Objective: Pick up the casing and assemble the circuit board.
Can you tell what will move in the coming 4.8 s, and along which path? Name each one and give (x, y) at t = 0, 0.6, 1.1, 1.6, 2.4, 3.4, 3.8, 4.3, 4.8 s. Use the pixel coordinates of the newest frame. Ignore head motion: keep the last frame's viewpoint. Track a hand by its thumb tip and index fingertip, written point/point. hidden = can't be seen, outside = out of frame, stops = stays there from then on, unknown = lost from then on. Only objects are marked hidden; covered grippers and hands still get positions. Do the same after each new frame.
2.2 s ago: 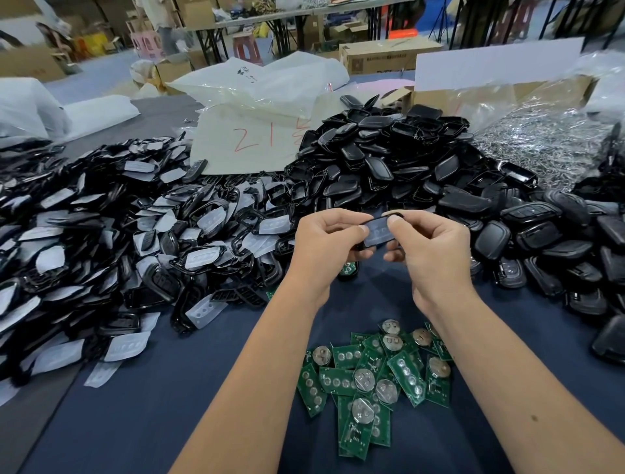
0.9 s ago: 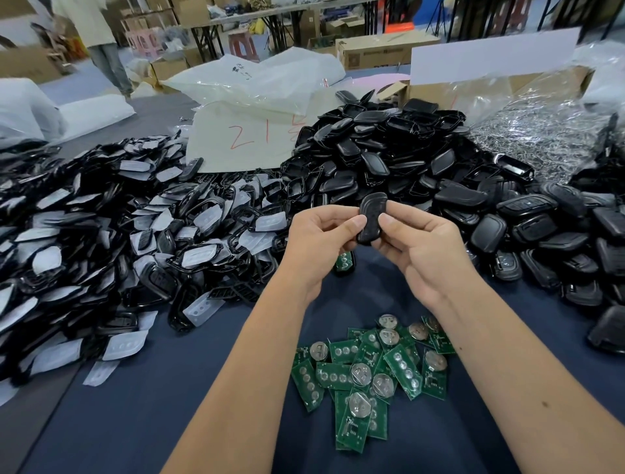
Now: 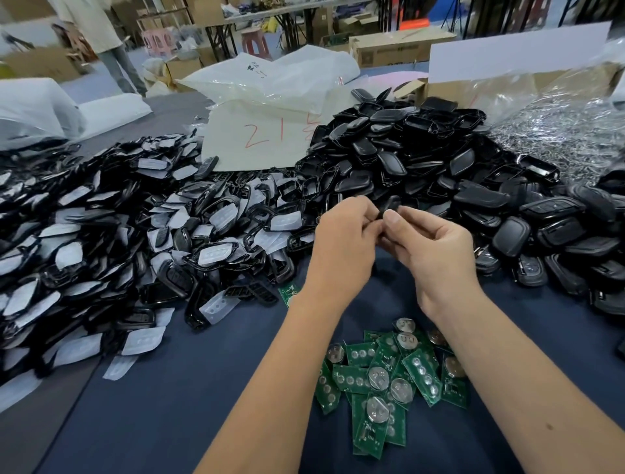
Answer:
black key fob cover with button pad: (389, 208) (402, 218) (396, 218) (381, 224) (378, 231) (381, 231) stops
black casing with fitted circuit board: (361, 263) (363, 263) (356, 235) (352, 228) (354, 231) (356, 228) (375, 227) (379, 227) (380, 232)
left hand: (373, 222)/(372, 230) (364, 239)/(346, 233) (360, 228)/(350, 231) (351, 235)/(354, 233) (353, 230)/(355, 231) (355, 228)/(357, 228) (374, 230)/(374, 223) (373, 229)/(378, 219) (376, 247)/(378, 227)
right hand: (388, 216)/(393, 209) (408, 214)/(403, 209) (406, 215)/(395, 206) (393, 218)/(377, 211) (388, 225)/(377, 222) (390, 225)/(380, 219) (385, 227)/(382, 221) (386, 223)/(384, 216) (379, 234)/(385, 210)

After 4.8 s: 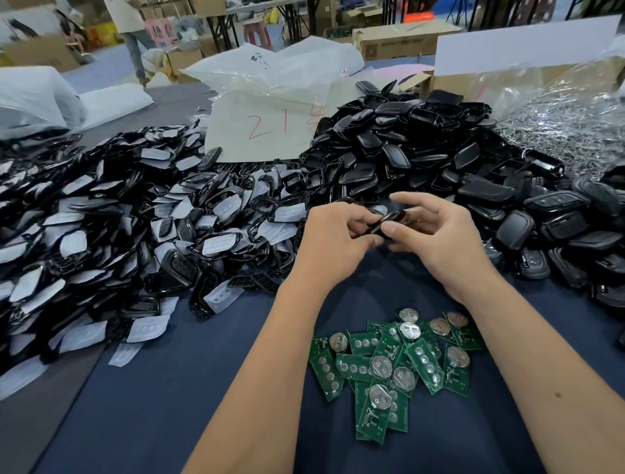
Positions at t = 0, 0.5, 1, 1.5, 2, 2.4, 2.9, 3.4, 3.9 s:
black key fob cover with button pad: (389, 219) (387, 231) (385, 237) (380, 215) (380, 214) (383, 214) (382, 205) (493, 202) (493, 202)
black casing with fitted circuit board: (386, 224) (386, 234) (385, 240) (380, 218) (380, 217) (383, 217) (382, 208) (492, 205) (492, 205)
left hand: (380, 240)/(383, 220) (374, 251)/(382, 233) (378, 250)/(381, 234) (390, 235)/(376, 222) (390, 232)/(376, 222) (392, 229)/(383, 220) (391, 217)/(380, 212) (386, 232)/(387, 225) (360, 231)/(355, 221)
right hand: (384, 226)/(390, 202) (381, 243)/(385, 227) (379, 248)/(386, 236) (402, 208)/(392, 214) (396, 202)/(404, 237) (400, 200)/(406, 235) (401, 205)/(401, 226) (443, 200)/(437, 199) (404, 233)/(405, 200)

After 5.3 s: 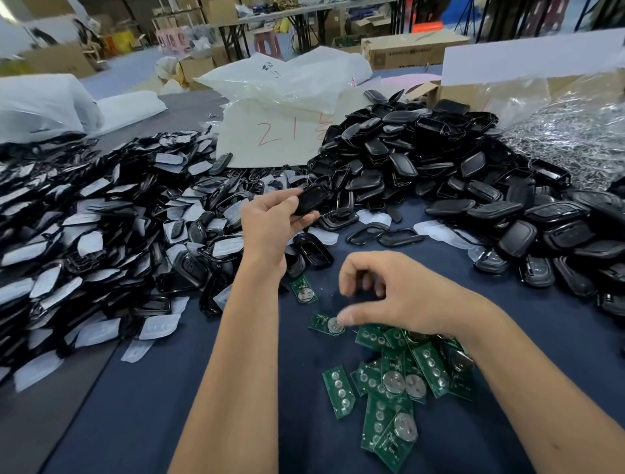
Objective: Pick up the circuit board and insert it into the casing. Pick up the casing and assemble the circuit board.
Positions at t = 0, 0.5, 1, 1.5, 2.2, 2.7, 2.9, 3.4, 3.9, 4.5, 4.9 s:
black key fob back casing: (311, 199) (305, 201) (352, 219) (377, 236) (381, 243) (383, 243) (388, 240) (386, 253) (386, 261) hidden hidden
green circuit board: (302, 289) (341, 261) (379, 233) (379, 236) (384, 241) (384, 241) (386, 239) (385, 249) (384, 261) hidden hidden
left hand: (292, 204)/(303, 197) (288, 206)/(297, 200) (330, 220)/(344, 209) (357, 236)/(378, 230) (359, 241)/(377, 235) (376, 245)/(378, 235) (378, 247)/(380, 237) (379, 245)/(377, 235) (358, 222)/(366, 221) (185, 189)/(193, 182) (187, 190)/(200, 180)
right hand: (335, 319)/(346, 298) (291, 316)/(283, 297) (389, 226)/(374, 223) (389, 231)/(394, 231) (395, 236)/(397, 239) (384, 236)/(398, 239) (385, 240)/(406, 238) (376, 253)/(398, 263) (375, 254)/(393, 254) (230, 167)/(229, 167) (222, 178)/(210, 171)

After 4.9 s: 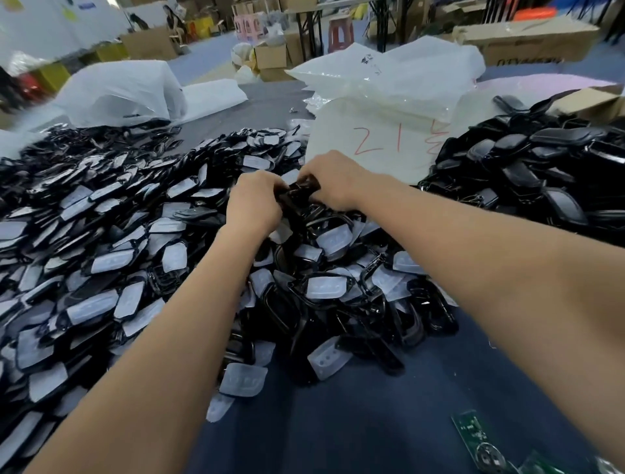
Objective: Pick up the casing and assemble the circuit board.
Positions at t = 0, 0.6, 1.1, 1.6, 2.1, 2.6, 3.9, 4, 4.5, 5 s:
black key fob cover with button pad: hidden (254, 206) (471, 273) (550, 317) (586, 297) (584, 292) (587, 309) (587, 309) (578, 306) (542, 301)
left hand: (274, 203)/(289, 192) (258, 213)/(250, 204) (460, 275)/(462, 271) (548, 284)/(550, 298) (558, 297)/(563, 294) (558, 293)/(563, 292) (559, 307)/(583, 298) (559, 306)/(579, 295) (549, 306)/(567, 297) (521, 298)/(534, 291)
right hand: (314, 193)/(300, 183) (348, 183)/(359, 170) (502, 277)/(498, 264) (550, 320)/(553, 323) (602, 287)/(588, 296) (604, 296)/(613, 274) (590, 297)/(600, 286) (590, 298)/(601, 287) (601, 289)/(594, 288) (568, 311)/(558, 295)

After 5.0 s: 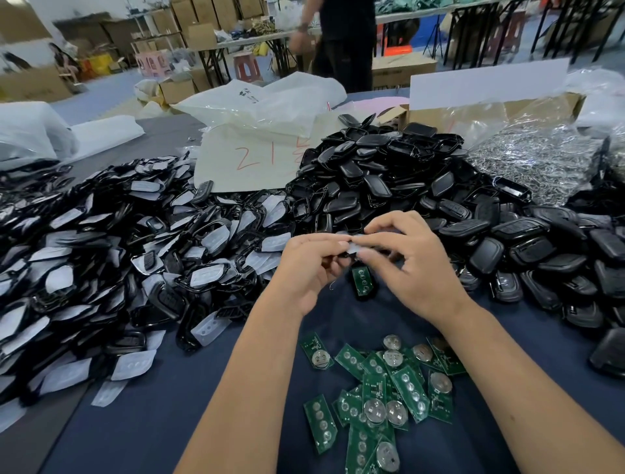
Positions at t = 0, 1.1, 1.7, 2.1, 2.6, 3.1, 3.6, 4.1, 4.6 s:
black key fob back casing: (362, 281) (362, 281) (362, 281) (365, 281) (344, 248) (345, 249) (351, 245) (373, 247) (374, 247)
green circuit board: (362, 280) (362, 280) (362, 280) (365, 281) (344, 248) (345, 249) (352, 245) hidden hidden
black key fob cover with button pad: (353, 248) (371, 231) (387, 229) (398, 226) (376, 240) (371, 246) (369, 249) (377, 240) (376, 243)
left hand: (345, 250)/(352, 244) (358, 241)/(366, 245) (376, 249)/(370, 246) (378, 278)/(362, 260) (343, 250)/(336, 238) (345, 249)/(336, 238) (353, 248)/(349, 245) (366, 252)/(370, 242) (368, 260)/(373, 247)
right hand: (362, 249)/(358, 241) (379, 237)/(383, 222) (383, 229)/(385, 225) (405, 224)/(396, 216) (384, 235)/(372, 224) (381, 239)/(367, 228) (374, 246)/(367, 232) (371, 241)/(369, 232) (367, 240)/(377, 232)

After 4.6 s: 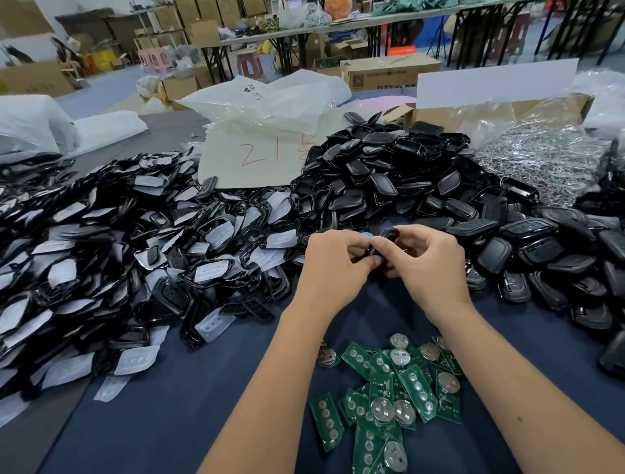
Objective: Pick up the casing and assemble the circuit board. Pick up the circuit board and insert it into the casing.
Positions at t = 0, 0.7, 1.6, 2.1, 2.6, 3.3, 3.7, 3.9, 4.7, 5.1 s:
black key fob back casing: (381, 245) (373, 260) (370, 234) (371, 238) (371, 241) (460, 208) (524, 213) (551, 244) stops
black key fob cover with button pad: (384, 240) (373, 256) (370, 232) (371, 236) (371, 239) (460, 206) (524, 210) (551, 241) stops
black key fob back casing: hidden hidden hidden hidden hidden hidden hidden hidden (375, 175) (334, 207)
left hand: (375, 258)/(380, 245) (356, 270)/(365, 254) (371, 246)/(354, 246) (375, 250)/(366, 243) (355, 232)/(365, 234) (417, 193)/(436, 201) (421, 193)/(428, 203) (424, 190)/(435, 187) (366, 182)/(379, 164) (342, 193)/(343, 198)
right hand: (374, 238)/(384, 230) (371, 265)/(375, 255) (384, 233)/(377, 242) (387, 235)/(384, 250) (382, 236)/(385, 258) (432, 213)/(435, 217) (505, 217)/(498, 219) (501, 211)/(485, 216) (346, 311)/(351, 307) (323, 363)/(323, 331)

